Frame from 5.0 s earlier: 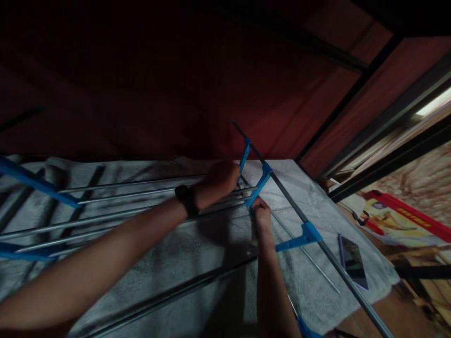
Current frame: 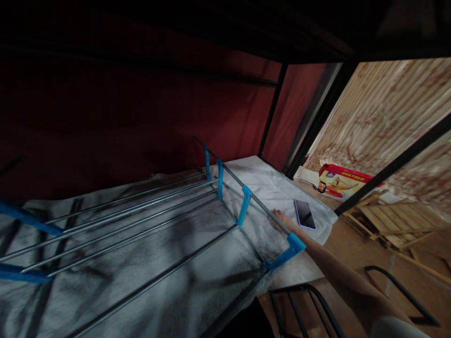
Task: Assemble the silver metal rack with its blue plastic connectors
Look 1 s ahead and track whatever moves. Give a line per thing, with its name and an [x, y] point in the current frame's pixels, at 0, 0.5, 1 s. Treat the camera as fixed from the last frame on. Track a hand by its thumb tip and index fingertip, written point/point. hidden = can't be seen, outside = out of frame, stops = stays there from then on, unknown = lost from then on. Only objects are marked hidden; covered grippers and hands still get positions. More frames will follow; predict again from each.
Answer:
silver metal rod: [266, 207] [283, 182] [225, 223]
right hand: [272, 220]/[270, 220] [294, 198]/[289, 201] [230, 247]/[225, 241]

